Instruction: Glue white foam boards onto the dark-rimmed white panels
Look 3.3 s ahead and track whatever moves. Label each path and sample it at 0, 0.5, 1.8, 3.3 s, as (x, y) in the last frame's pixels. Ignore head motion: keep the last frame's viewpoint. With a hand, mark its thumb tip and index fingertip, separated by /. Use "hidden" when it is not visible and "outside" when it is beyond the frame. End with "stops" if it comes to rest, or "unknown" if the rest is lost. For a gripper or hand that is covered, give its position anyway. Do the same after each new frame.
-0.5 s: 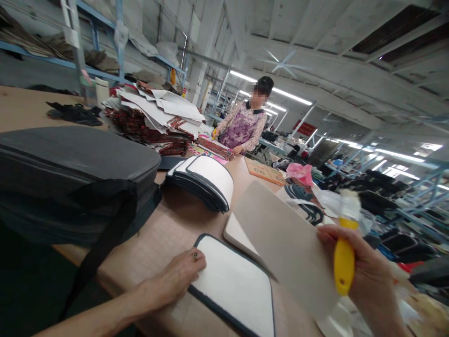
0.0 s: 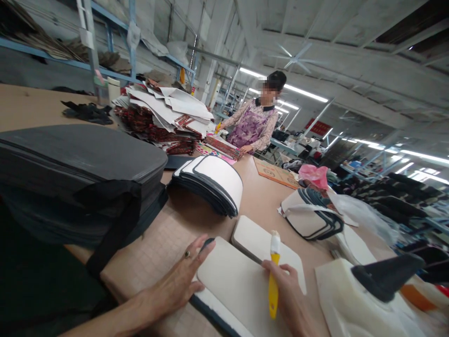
yellow-handled glue brush: (274, 273) (276, 275) outside (303, 334)
left hand: (191, 286)/(210, 246) (191, 291)/(217, 265) (199, 284)/(213, 265) (200, 270)/(215, 258)
right hand: (268, 269)/(262, 270) (272, 281)/(263, 272) (297, 325)/(303, 305) (294, 329)/(292, 310)

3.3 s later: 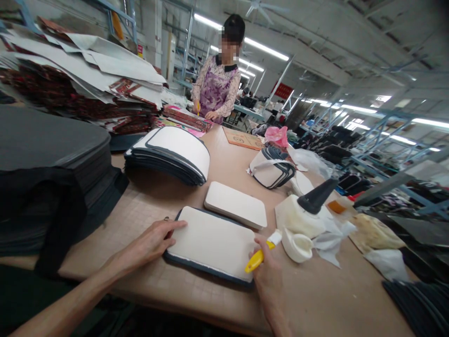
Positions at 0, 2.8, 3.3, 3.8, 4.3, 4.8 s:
yellow-handled glue brush: (261, 254) (209, 238) (248, 253) (231, 221) (215, 191) (201, 163)
white foam board: (213, 242) (216, 240) (216, 242) (205, 233) (205, 233) hidden
left hand: (172, 239)/(186, 225) (188, 245)/(205, 223) (198, 238)/(206, 224) (181, 207)/(191, 195) (171, 142)/(161, 131) (168, 129)/(163, 124)
right hand: (255, 253)/(254, 242) (203, 245)/(200, 231) (242, 255)/(246, 236) unknown

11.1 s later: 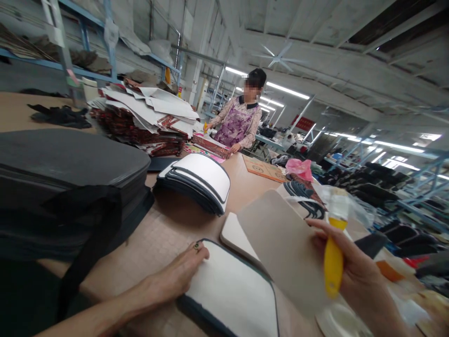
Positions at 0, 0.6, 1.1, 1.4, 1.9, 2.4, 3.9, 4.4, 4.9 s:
yellow-handled glue brush: (335, 245) (280, 268) (316, 318) (308, 311) (305, 309) (303, 313) (295, 306) (299, 308) (304, 310)
white foam board: (289, 253) (239, 293) (242, 295) (239, 298) (237, 296) (236, 290) (233, 282) (231, 269) (233, 285)
right hand: (309, 246)/(303, 225) (264, 274)/(262, 257) (294, 301)/(307, 288) (288, 297)/(302, 284) (286, 296)/(298, 284) (288, 300)/(293, 284) (282, 288)/(285, 279) unknown

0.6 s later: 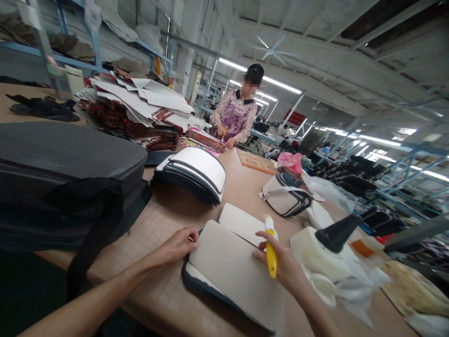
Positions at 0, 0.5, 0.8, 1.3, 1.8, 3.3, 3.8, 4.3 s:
yellow-handled glue brush: (271, 247) (300, 285) (294, 281) (291, 280) (289, 283) (283, 279) (287, 280) (290, 281)
white foam board: (235, 270) (238, 272) (235, 274) (233, 274) (232, 268) (229, 263) (227, 250) (229, 265)
left hand: (198, 248)/(195, 244) (197, 250)/(196, 246) (193, 255)/(193, 252) (192, 255)/(192, 254) (194, 251)/(193, 251) (196, 253)/(208, 242) (191, 257)/(207, 246) (193, 258)/(217, 247)
right hand: (257, 253)/(255, 239) (282, 274)/(293, 263) (277, 270)/(289, 260) (275, 271)/(286, 261) (277, 274)/(282, 261) (272, 265)/(275, 258) unknown

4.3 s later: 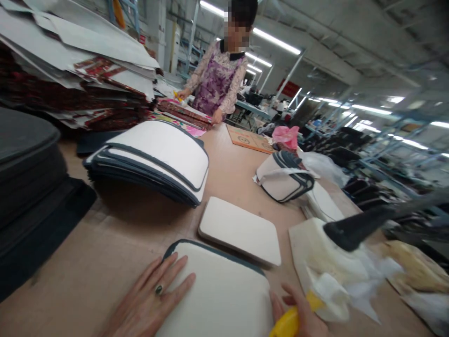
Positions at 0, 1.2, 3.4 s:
yellow-handled glue brush: (300, 311) outside outside
white foam board: (214, 300) (224, 313) (213, 314)
left hand: (158, 297)/(194, 278) (199, 295)/(215, 270) (161, 315)/(156, 295)
right hand: (267, 293)/(270, 286) outside/(281, 319) outside/(284, 315)

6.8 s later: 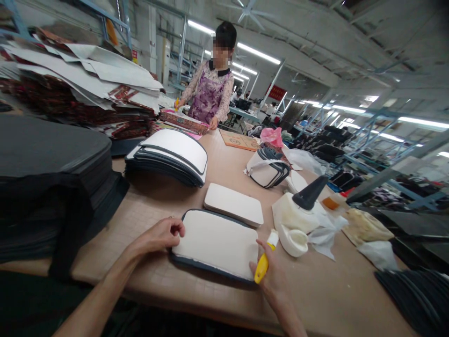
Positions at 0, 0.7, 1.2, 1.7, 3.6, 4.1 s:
yellow-handled glue brush: (265, 259) (259, 261) (247, 255) (251, 253) (268, 243) hidden
white foam board: (216, 244) (215, 247) (212, 244) (218, 248) (203, 260) hidden
dark-rimmed white panel: (177, 149) (177, 149) (177, 149) (177, 149) (214, 214) (218, 240)
left hand: (173, 242)/(181, 239) (193, 248)/(218, 243) (197, 247)/(216, 243) (201, 241)/(204, 219) (173, 208)/(176, 196) (208, 276)/(221, 251)
right hand: (255, 263)/(256, 243) (256, 266)/(250, 246) (246, 259)/(244, 237) (247, 261)/(242, 241) (263, 251)/(250, 238) unknown

